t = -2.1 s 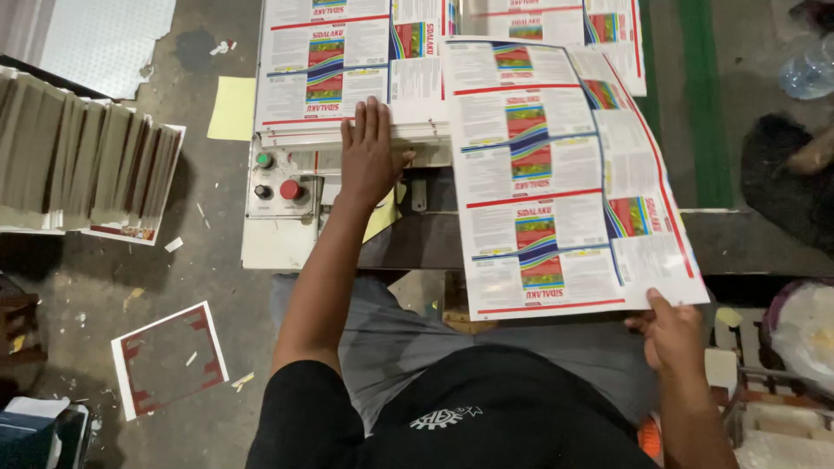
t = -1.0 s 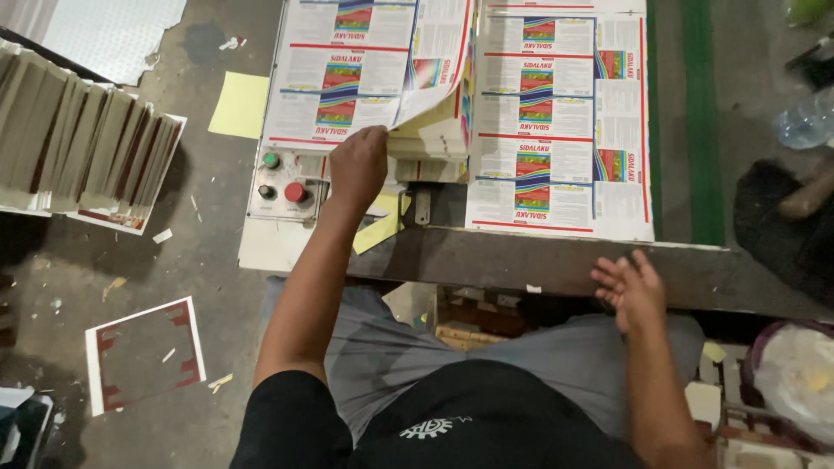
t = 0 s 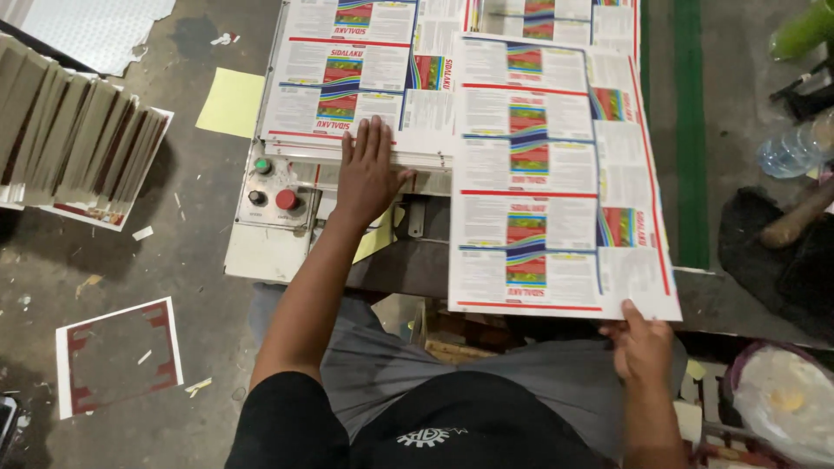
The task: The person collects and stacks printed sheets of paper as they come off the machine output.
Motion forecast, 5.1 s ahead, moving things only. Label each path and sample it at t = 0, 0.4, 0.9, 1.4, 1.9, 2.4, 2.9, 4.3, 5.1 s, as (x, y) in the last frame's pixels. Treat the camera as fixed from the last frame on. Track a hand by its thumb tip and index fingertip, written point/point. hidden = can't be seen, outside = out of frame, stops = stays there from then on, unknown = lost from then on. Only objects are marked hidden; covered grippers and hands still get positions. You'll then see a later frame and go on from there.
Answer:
printed label sheet: (558, 176) (582, 206) (570, 154) (579, 38) (579, 38) (579, 38) (579, 38) hidden hidden
printed label sheet: (365, 59) (379, 87) (381, 95) (419, 106) (500, 150) (585, 217) (569, 176) (568, 1) hidden
printed label sheet: hidden hidden hidden (299, 58) (299, 58) (376, 63) (389, 82) (573, 178) (577, 147)
left hand: (410, 169)/(385, 125) (382, 155)/(387, 144) (387, 174)/(392, 163) (446, 231)/(459, 208) (442, 220)/(444, 197) (388, 171)/(391, 156) (389, 175)/(393, 161) (382, 178)/(388, 152) (378, 161)/(380, 156)
right hand: (628, 303)/(629, 291) (639, 331)/(638, 324) (617, 265)/(616, 257) (558, 289)/(555, 274) (580, 268)/(578, 260) (642, 339)/(641, 330) (611, 294)/(606, 286) (633, 304)/(630, 297) (606, 256)/(603, 250)

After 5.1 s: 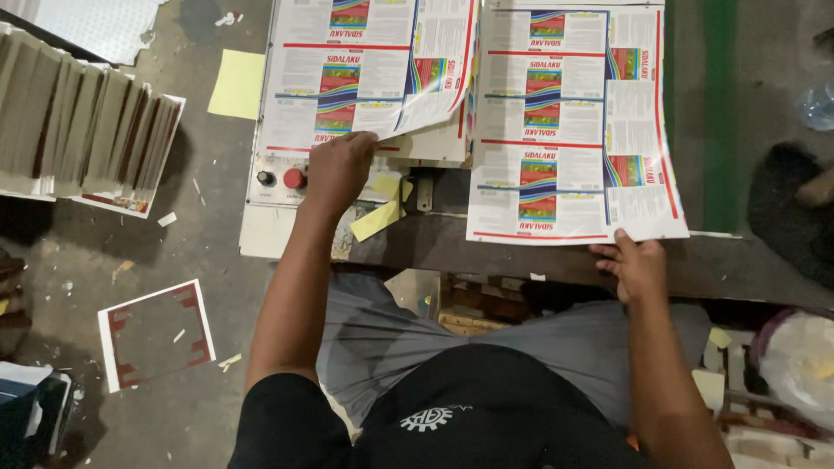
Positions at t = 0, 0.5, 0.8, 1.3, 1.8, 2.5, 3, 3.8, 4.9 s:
printed label sheet: (573, 124) (575, 79) (575, 79) (575, 79) (575, 79) hidden hidden hidden hidden
printed label sheet: (365, 65) (352, 12) (399, 62) (471, 157) (586, 202) (566, 110) (598, 70) (598, 70) hidden
printed label sheet: hidden (244, 134) (244, 134) (244, 134) (372, 176) (348, 180) (449, 220) (554, 191) (516, 77)
printed label sheet: hidden hidden hidden hidden hidden hidden (312, 66) (357, 77) (353, 90)
left hand: (373, 146)/(375, 140) (292, 70)/(303, 81) (430, 195)/(436, 178) (450, 254)/(453, 235) (406, 213)/(402, 188) (406, 219)/(406, 209) (474, 255)/(482, 241) (425, 199)/(385, 142) (380, 186)/(362, 184)
right hand: (618, 232)/(615, 226) (602, 259)/(604, 240) (531, 237)/(528, 217) (551, 263)/(546, 261) (618, 326)/(615, 316) (605, 202)/(600, 198) (513, 261)/(507, 240) (621, 292)/(620, 287) (594, 271)/(593, 257)

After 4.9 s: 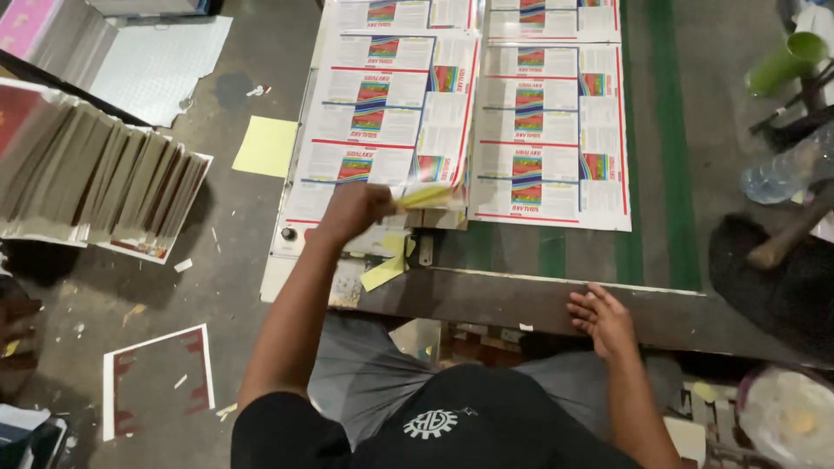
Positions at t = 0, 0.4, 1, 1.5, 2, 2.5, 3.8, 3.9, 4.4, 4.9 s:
printed label sheet: (384, 124) (381, 111) (519, 181) (585, 197) (566, 118) (565, 68) (565, 68) hidden hidden hidden
printed label sheet: hidden (446, 201) (446, 201) (398, 136) (397, 121) (420, 128) (551, 166) (553, 147) (576, 72) (576, 72)
printed label sheet: hidden hidden hidden hidden hidden (315, 144) (386, 138) (387, 143) (393, 136) (490, 190)
left hand: (397, 210)/(380, 208) (409, 177)/(408, 166) (438, 229)/(435, 209) (404, 207)/(406, 198) (396, 210)/(400, 204) (463, 239)/(470, 222) (403, 221)/(402, 213) (402, 221)/(400, 212) (409, 235)/(414, 218) (461, 235)/(462, 221)
right hand: (592, 297)/(591, 283) (537, 259)/(536, 239) (618, 294)/(617, 282) (649, 313)/(647, 306) (620, 200)/(616, 196) (548, 265)/(544, 252) (618, 262)/(616, 253) (614, 237)/(611, 227) (583, 210)/(577, 209) (567, 263)/(566, 256)

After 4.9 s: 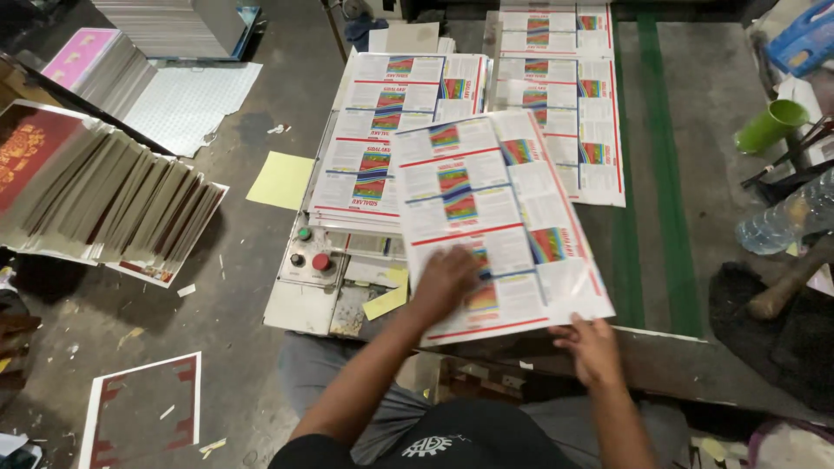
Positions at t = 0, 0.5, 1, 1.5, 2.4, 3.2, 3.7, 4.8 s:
printed label sheet: (495, 224) (580, 240) (591, 207) (640, 154) (640, 154) hidden hidden hidden
printed label sheet: (384, 130) (384, 130) (424, 164) (432, 145) (560, 213) (571, 194) (579, 141) (579, 141)
printed label sheet: hidden hidden hidden (438, 222) (438, 222) (419, 175) (475, 202) (563, 225)
printed label sheet: hidden hidden hidden hidden hidden hidden (374, 129) (413, 158)
left hand: (470, 279)/(472, 266) (417, 230)/(414, 203) (416, 223)/(416, 221) (380, 199)/(376, 215) (440, 264)/(440, 241) (407, 256)/(412, 241) (485, 315)/(494, 298) (414, 212)/(420, 209)
right hand: (574, 315)/(573, 309) (636, 370)/(636, 360) (606, 303)/(605, 297) (584, 315)/(586, 304) (614, 329)/(613, 326) (609, 285)/(607, 283) (522, 324)/(516, 309) (635, 354)/(633, 344)

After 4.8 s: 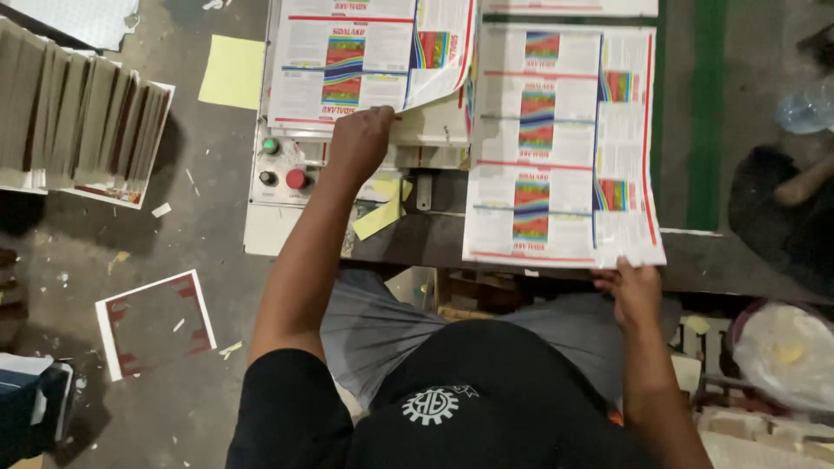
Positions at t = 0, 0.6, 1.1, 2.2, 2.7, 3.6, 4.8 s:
printed label sheet: (563, 143) (548, 59) (548, 59) hidden hidden hidden hidden
printed label sheet: (371, 52) (369, 3) (400, 97) (567, 155) outside stops
printed label sheet: hidden (412, 108) (412, 108) (381, 72) (388, 69) (582, 154) outside
printed label sheet: hidden hidden hidden hidden (276, 30) (276, 30) (400, 32)
left hand: (382, 123)/(388, 119) (359, 74)/(350, 91) (502, 236)/(498, 212) (400, 132)/(396, 132) (422, 197)/(424, 178) (408, 138)/(381, 92) (420, 163)/(429, 147)
right hand: (621, 258)/(619, 248) (615, 245)/(626, 232) (510, 240)/(508, 217) (626, 253)/(624, 243) (585, 217)/(587, 203) (639, 265)/(638, 255) (557, 233)/(553, 218)

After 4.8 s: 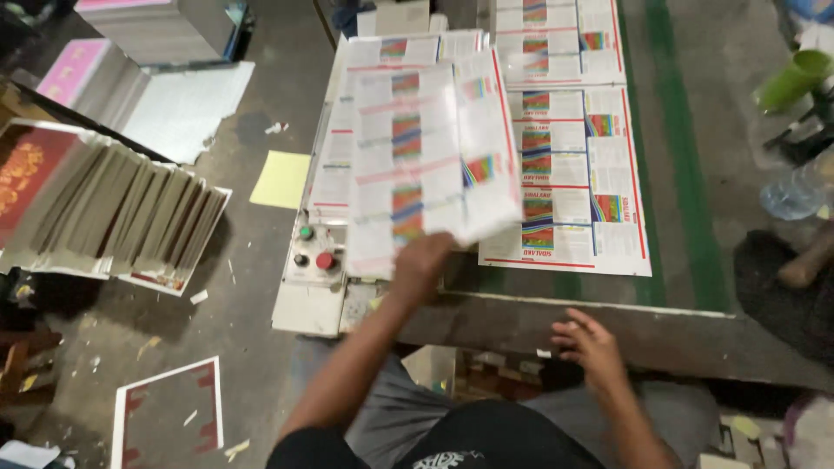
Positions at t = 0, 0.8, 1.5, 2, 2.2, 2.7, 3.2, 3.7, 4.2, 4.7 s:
printed label sheet: (430, 156) (544, 231) (562, 226) (561, 194) (560, 178) (571, 145) (571, 145) (571, 145) hidden hidden
printed label sheet: (339, 124) (339, 124) (388, 103) (426, 167) (419, 162) (458, 257) (556, 248) (553, 264) (561, 194) (533, 165)
printed label sheet: hidden hidden hidden hidden (365, 150) (365, 150) (365, 150) (402, 181) (434, 203) (459, 237)
left hand: (443, 254)/(450, 241) (413, 236)/(388, 203) (383, 186)/(385, 186) (386, 212)/(380, 214) (364, 228)/(365, 226) (487, 339)/(494, 321) (415, 256)/(398, 213) (387, 225)/(391, 223) (407, 285)/(411, 275) (495, 340)/(500, 317)
right hand: (574, 325)/(569, 312) (594, 327)/(590, 320) (600, 323)/(600, 312) (585, 282)/(582, 278) (590, 276)/(577, 278) (509, 317)/(503, 311) (611, 336)/(608, 328) (597, 360)/(595, 352) (589, 272)/(582, 271) (527, 327)/(521, 316)

